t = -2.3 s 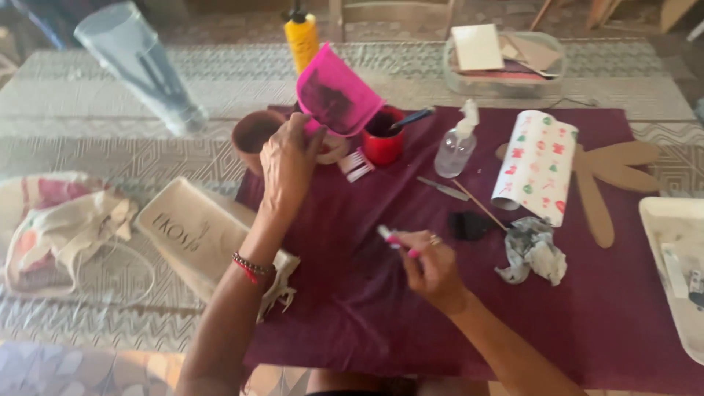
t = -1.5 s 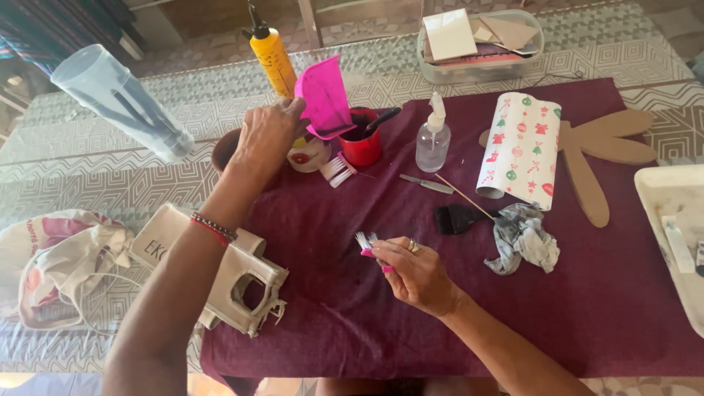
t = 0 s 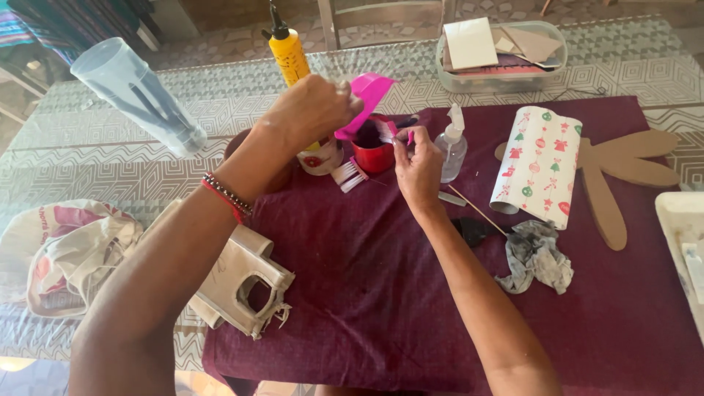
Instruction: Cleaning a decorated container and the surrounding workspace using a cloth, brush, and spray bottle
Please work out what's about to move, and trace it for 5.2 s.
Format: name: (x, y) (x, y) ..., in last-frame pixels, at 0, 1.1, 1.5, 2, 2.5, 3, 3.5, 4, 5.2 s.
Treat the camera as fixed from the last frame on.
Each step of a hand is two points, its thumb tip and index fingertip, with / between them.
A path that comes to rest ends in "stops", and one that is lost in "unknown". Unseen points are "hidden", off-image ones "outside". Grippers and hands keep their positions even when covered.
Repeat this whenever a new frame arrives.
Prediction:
pink plastic dustpan: (363, 101) (323, 159) (325, 345) (331, 356) (361, 343) (373, 344) (375, 343) (379, 350) (340, 297)
small pink brush with curved handle: (393, 133) (393, 124) (327, 196) (304, 258) (349, 278) (334, 294) (398, 248) (445, 259) (393, 248)
left hand: (323, 109)/(348, 97) (291, 208)/(282, 202) (314, 391)/(301, 381) outside/(309, 393) (345, 380)/(335, 370) (356, 377)/(344, 368) (355, 382)/(344, 373) (357, 385)/(346, 376) (325, 341)/(310, 329)
right hand: (396, 139)/(403, 142) (395, 127)/(406, 119) (326, 205)/(325, 196) (307, 261)/(306, 258) (355, 261)/(350, 256) (337, 281)/(330, 283) (398, 271)/(400, 260) (443, 272)/(447, 278) (468, 268)/(477, 248)

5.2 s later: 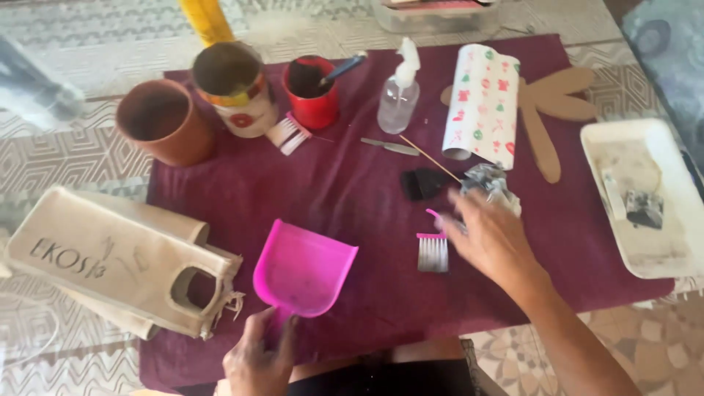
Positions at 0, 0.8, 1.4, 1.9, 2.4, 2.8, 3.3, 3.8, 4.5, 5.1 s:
pink plastic dustpan: (303, 271) (300, 254) stops
stained grey rag: (489, 187) (489, 187) (489, 187) (489, 187) (489, 187) (490, 188) (523, 186) (520, 196) (544, 187) (546, 183)
metal tweezers: (391, 146) (424, 150) (469, 208) (456, 231) (466, 227) (490, 206) hidden hidden hidden (423, 150)
black tint brush: (425, 183) (425, 183) (425, 183) (425, 183) (425, 183) (415, 177) (372, 175) (367, 176) (361, 171) (334, 163)
thin wooden skewer: (431, 160) (431, 160) (431, 160) (431, 160) (431, 160) (431, 160) (481, 147) (485, 162) (477, 143) (477, 143)
Christmas-patterned paper roll: (482, 106) (482, 106) (482, 106) (482, 106) (482, 106) (482, 106) (482, 106) (494, 61) (472, 27) (472, 27)
left hand: (295, 321)/(275, 312) (414, 284)/(413, 268) (455, 293)/(458, 271) (488, 331)/(481, 299) (449, 310)/(427, 261) (452, 184)/(455, 171) (413, 165)/(411, 158) (492, 83)/(514, 51) (419, 163)/(423, 162) (372, 186)/(379, 182)
right hand: (438, 218)/(444, 195) (437, 160)/(438, 148) (455, 211)/(445, 214) (445, 231)/(443, 241) (456, 224)/(455, 236) (493, 206)/(509, 199) (532, 209)/(552, 189) (517, 223)/(562, 217) (564, 191)/(611, 191) (417, 156)/(416, 147)

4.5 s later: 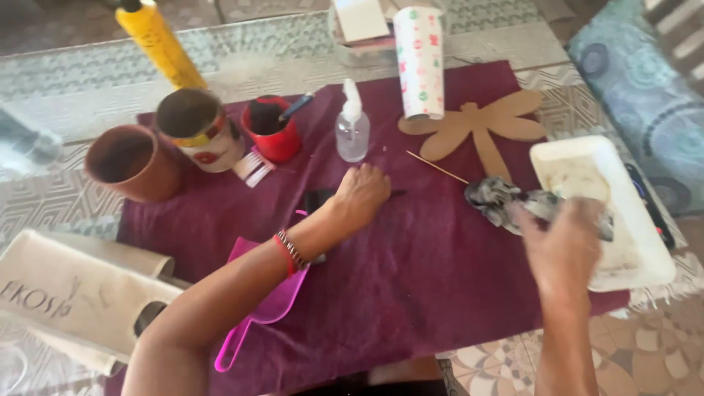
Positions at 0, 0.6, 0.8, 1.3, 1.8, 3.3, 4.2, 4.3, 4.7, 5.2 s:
metal tweezers: hidden (377, 179) (370, 189) (387, 161) (402, 179) (383, 188) stops
black tint brush: (326, 199) (295, 195) (280, 190) stops
terracotta pot: (132, 163) (132, 163) (132, 163) (132, 163) (132, 163) (132, 163) (91, 144) (125, 131) (168, 132) (158, 133)
labelled tin can: (200, 130) (200, 130) (200, 130) (200, 130) (200, 130) (200, 130) (197, 104) (211, 84) (205, 80) (203, 94)
beige EKOS canvas bag: (79, 299) (79, 299) (79, 299) (79, 299) (79, 299) (79, 299) (79, 299) (79, 299) (79, 299) (101, 298)
left hand: (379, 190)/(383, 188) (330, 215)/(337, 211) (332, 208)/(336, 200) (336, 186)/(345, 177) (269, 121)/(285, 95) (108, 96)/(98, 90) (117, 167)/(39, 80) (148, 158)/(67, 71) (175, 173)/(108, 107) (125, 217)/(114, 208)
right hand: (506, 213)/(550, 211) (373, 185)/(371, 176) (375, 189)/(371, 180) (360, 169)/(354, 181) (397, 180)/(406, 178) (327, 68)/(322, 57) (191, 115)/(189, 116) (201, 104)/(199, 103) (203, 116)/(179, 100) (129, 279)/(139, 255)

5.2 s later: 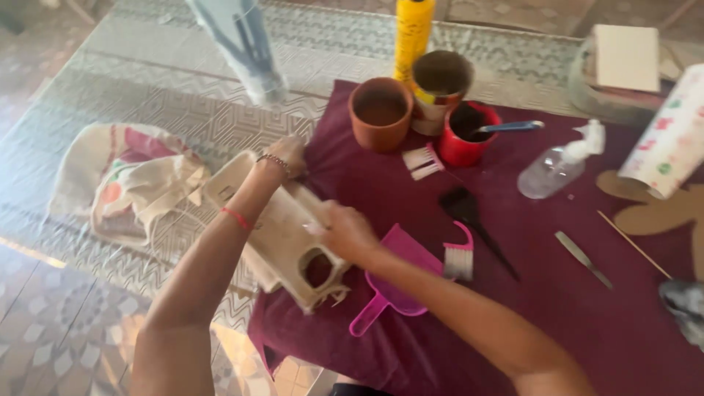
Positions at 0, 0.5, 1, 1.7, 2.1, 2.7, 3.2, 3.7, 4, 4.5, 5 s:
stained grey rag: (685, 308) (685, 308) (685, 308) (642, 279) outside (637, 320) (643, 313) outside (524, 274) (533, 267) (522, 272)
thin wooden skewer: (635, 245) (635, 245) (635, 245) (635, 245) outside (536, 388) (536, 388) (686, 341) (534, 340) (545, 365) (534, 234)
beige EKOS canvas bag: (280, 233) (281, 182) (291, 186) stops
left hand: (306, 169)/(300, 157) (262, 209)/(255, 187) (293, 274)/(292, 265) (463, 329)/(480, 321) (485, 346)/(519, 343) (472, 346)/(492, 338) (431, 316)/(437, 297) (464, 361)/(472, 350) (501, 351)/(503, 341) (493, 364)/(496, 357) (489, 264)/(494, 258)
right hand: (310, 230)/(319, 212) (301, 172)/(293, 169) (477, 272)/(489, 245) (684, 304)/(703, 303) outside outside (616, 347)/(643, 335) outside (547, 266)/(542, 239) (555, 273)/(566, 249) (527, 310)/(526, 291)

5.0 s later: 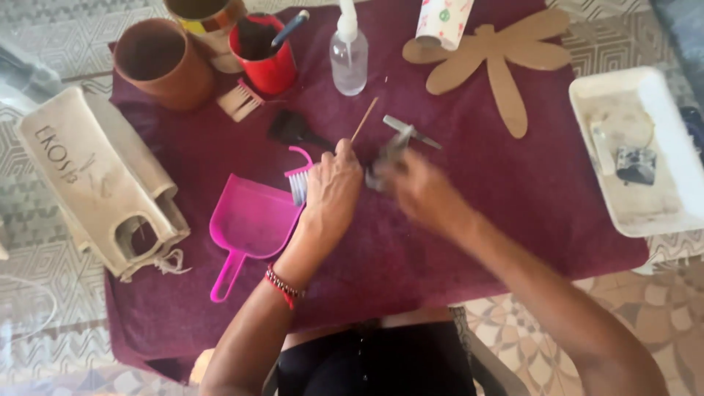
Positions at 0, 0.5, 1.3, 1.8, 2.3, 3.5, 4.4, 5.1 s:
pink plastic dustpan: (252, 221) (252, 221) (240, 221) (265, 220) (259, 223) (125, 202) (199, 175) (217, 179)
small pink brush with curved handle: (299, 179) (299, 179) (299, 179) (299, 179) (310, 188) (144, 213) (211, 187) (228, 182)
stained grey rag: (386, 165) (513, 206) (338, 170) (338, 130) (333, 146) (239, 270) (312, 83) (279, 183)
thin wooden skewer: (362, 123) (368, 123) (418, 162) stops
left hand: (343, 171)/(347, 163) (351, 161)/(357, 159) (296, 195)/(295, 188) (286, 178)/(276, 165) (242, 274)/(219, 245) (128, 274)/(98, 251) (193, 244)/(176, 216) (211, 224)/(192, 204)
right hand: (385, 195)/(377, 179) (496, 202)/(485, 195) (336, 183)/(320, 161) (335, 145)/(317, 127) (334, 171)/(304, 166) (242, 314)/(221, 320) (305, 123)/(282, 93) (284, 236)/(259, 227)

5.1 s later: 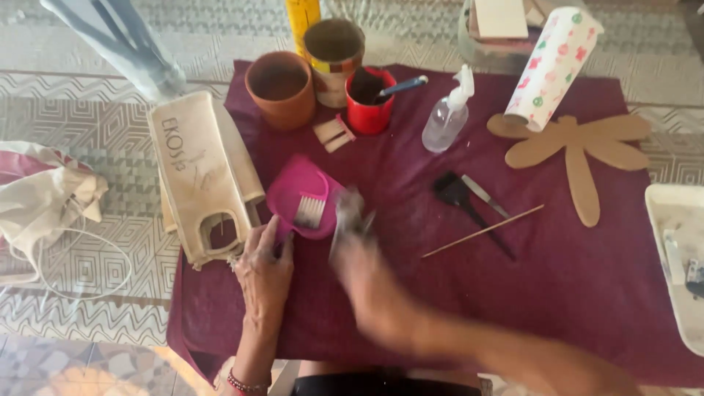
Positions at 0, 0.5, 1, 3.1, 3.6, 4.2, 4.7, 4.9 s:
stained grey rag: (351, 217) (392, 194) (502, 199) (394, 217) (387, 211) (413, 245) (381, 205) (417, 216)
left hand: (288, 240)/(277, 218) (289, 238)/(278, 227) (290, 240)/(277, 225) (261, 293)/(367, 253) (264, 283)/(365, 229) (415, 256)/(403, 219) (375, 173)/(381, 183) (411, 187)/(419, 195)
right hand: (358, 270)/(336, 255) (382, 227)/(392, 196) (503, 214)/(501, 202) (404, 209)/(388, 206) (400, 222)/(396, 211) (426, 228)/(418, 205) (469, 191)/(480, 164) (461, 137)/(498, 103)

